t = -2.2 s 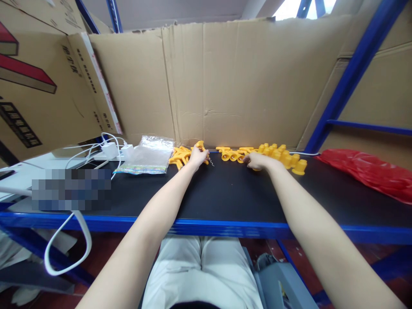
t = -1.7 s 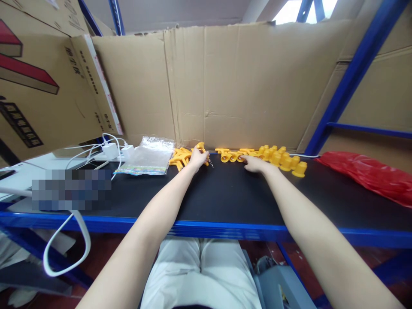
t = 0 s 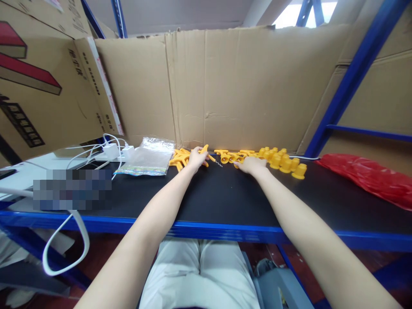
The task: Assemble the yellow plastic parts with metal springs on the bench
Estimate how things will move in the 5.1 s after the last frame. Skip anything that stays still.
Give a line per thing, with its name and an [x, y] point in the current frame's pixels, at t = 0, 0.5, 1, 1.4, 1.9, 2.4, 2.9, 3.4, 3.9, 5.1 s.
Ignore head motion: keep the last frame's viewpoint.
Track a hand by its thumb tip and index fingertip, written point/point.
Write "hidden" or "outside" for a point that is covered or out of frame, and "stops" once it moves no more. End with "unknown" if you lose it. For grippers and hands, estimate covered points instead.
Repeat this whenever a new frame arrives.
yellow T-handle corkscrew with metal spiral: [210, 157] [209, 156] [209, 156] [206, 153] [197, 140] [196, 153] [199, 155] [200, 156] [207, 160] [206, 161]
yellow bell-shaped plastic sleeve: [239, 165] [241, 166] [241, 166] [228, 168] [216, 164] [222, 165] [226, 160] [225, 161] [222, 159] [219, 161]
left hand: [209, 152]/[206, 152] [208, 151]/[204, 151] [206, 151]/[202, 150] [201, 149]/[196, 143] [191, 142]/[190, 136] [192, 155]/[191, 146] [195, 156]/[194, 147] [198, 155]/[197, 147] [206, 163]/[206, 153] [203, 165]/[203, 158]
right hand: [234, 162]/[244, 164] [243, 166]/[238, 162] [242, 170]/[239, 169] [230, 172]/[226, 165] [214, 167]/[213, 163] [221, 168]/[222, 166] [225, 165]/[224, 159] [224, 165]/[223, 160] [223, 164]/[219, 158] [223, 157]/[224, 163]

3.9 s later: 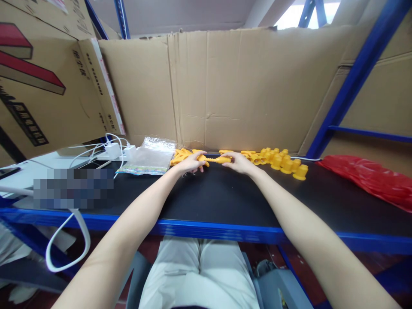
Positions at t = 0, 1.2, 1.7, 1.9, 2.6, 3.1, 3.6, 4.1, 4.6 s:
left hand: [206, 163]/[207, 154] [204, 165]/[203, 159] [205, 165]/[203, 159] [206, 165]/[204, 159] [206, 167]/[205, 161] [209, 168]/[210, 162] [212, 169]/[211, 164] [212, 167]/[210, 160] [215, 168]/[211, 159]
right hand: [223, 165]/[219, 159] [224, 158]/[225, 164] [223, 162]/[223, 159] [223, 161]/[223, 161] [221, 155]/[222, 157] [223, 152]/[225, 163] [220, 154]/[225, 161] [222, 152]/[226, 163] [226, 152]/[230, 164]

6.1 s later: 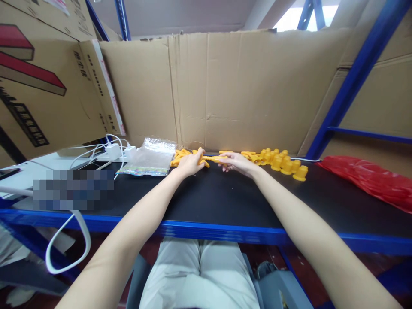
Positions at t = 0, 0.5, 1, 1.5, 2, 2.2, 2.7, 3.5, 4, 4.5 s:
yellow T-handle corkscrew with metal spiral: [207, 158] [240, 138] [251, 151] [249, 152] [249, 152] [249, 152] [249, 152] hidden hidden hidden
yellow bell-shaped plastic sleeve: [219, 160] [251, 145] [259, 156] [256, 159] [256, 159] [256, 159] [256, 159] hidden hidden hidden
yellow T-handle corkscrew with metal spiral: hidden hidden hidden hidden hidden hidden [195, 160] [195, 154] [202, 158] [206, 161]
yellow bell-shaped plastic sleeve: hidden hidden hidden hidden hidden hidden hidden [238, 166] [226, 164] [223, 163]
left hand: [205, 163]/[204, 154] [204, 165]/[206, 150] [205, 167]/[208, 152] [202, 166]/[205, 156] [199, 168]/[203, 163] [199, 167]/[203, 162] [198, 161]/[201, 154] [198, 153]/[192, 143] [200, 155]/[196, 147] [204, 157]/[199, 149]
right hand: [218, 160]/[217, 160] [247, 149]/[248, 141] [258, 162]/[259, 149] [259, 163]/[252, 149] [261, 157]/[262, 149] [261, 157]/[262, 153] [271, 153]/[272, 149] [235, 173]/[239, 171] [225, 169]/[225, 165] [222, 169]/[221, 164]

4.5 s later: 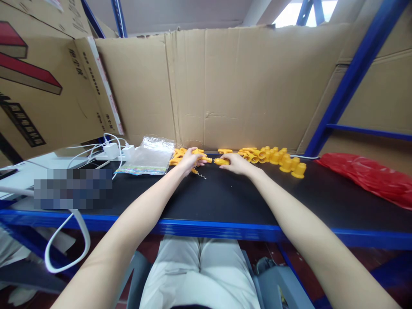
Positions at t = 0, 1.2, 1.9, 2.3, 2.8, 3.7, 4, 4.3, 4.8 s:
left hand: [203, 155]/[198, 148] [202, 163]/[204, 157] [201, 164]/[203, 158] [203, 164]/[204, 158] stops
right hand: [221, 167]/[220, 163] [221, 167]/[219, 162] [221, 167]/[218, 158] [223, 155]/[223, 162] [224, 155]/[224, 163] [224, 162]/[222, 160] [224, 159]/[223, 163] [223, 157]/[224, 163] [223, 155]/[225, 164]

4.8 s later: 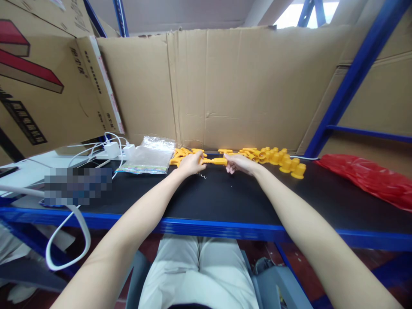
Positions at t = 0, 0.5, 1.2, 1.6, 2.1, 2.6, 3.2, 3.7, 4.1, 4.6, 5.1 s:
yellow T-handle corkscrew with metal spiral: [207, 160] [206, 160] [206, 160] [227, 138] [236, 143] [235, 152] [235, 152] [235, 152] [235, 152] hidden hidden
yellow bell-shaped plastic sleeve: [220, 161] [219, 160] [219, 159] [243, 144] [245, 149] [242, 158] [242, 158] [242, 158] hidden hidden hidden
yellow T-handle corkscrew with metal spiral: [195, 173] [195, 173] [195, 173] [195, 173] [195, 173] [195, 173] [195, 174] [201, 168] [200, 171] [203, 160] [203, 161]
yellow bell-shaped plastic sleeve: hidden hidden hidden hidden hidden hidden hidden [255, 170] [242, 169] [236, 167] [230, 164]
left hand: [205, 165]/[204, 158] [204, 165]/[204, 157] [204, 164]/[203, 157] [205, 160]/[202, 147] [205, 163]/[207, 153] [200, 165]/[205, 161] [196, 166]/[200, 167] [197, 171]/[196, 169] [194, 173]/[194, 171] [199, 163]/[201, 160] [200, 163]/[201, 161]
right hand: [223, 155]/[225, 164] [223, 152]/[225, 164] [223, 155]/[221, 158] [248, 142]/[245, 145] [243, 153]/[244, 148] [241, 155]/[246, 147] [270, 160]/[277, 155] [248, 164]/[244, 156] [238, 167]/[242, 162] unknown

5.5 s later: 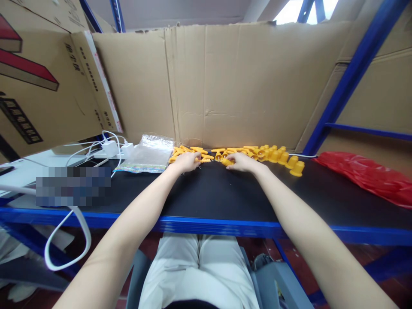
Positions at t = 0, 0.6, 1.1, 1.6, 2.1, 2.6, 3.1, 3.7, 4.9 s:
yellow T-handle corkscrew with metal spiral: [203, 160] [208, 160] [208, 160] [208, 161] [209, 162] [209, 161] [208, 161] [208, 161] [243, 136]
yellow bell-shaped plastic sleeve: [228, 162] [222, 159] [222, 159] [222, 160] [222, 162] [223, 162] [222, 161] [222, 161] [258, 141]
left hand: [200, 163]/[200, 160] [205, 163]/[204, 160] [204, 163]/[203, 160] [205, 163]/[204, 161] [206, 164]/[206, 160] [206, 163]/[206, 161] [206, 163]/[207, 160] [206, 163]/[206, 160] [207, 161]/[207, 154]
right hand: [228, 168]/[224, 162] [224, 163]/[218, 156] [225, 162]/[222, 155] [223, 162]/[225, 160] [225, 158]/[225, 164] [226, 157]/[225, 164] [225, 157]/[226, 162] [226, 155]/[225, 163] [254, 140]/[259, 141]

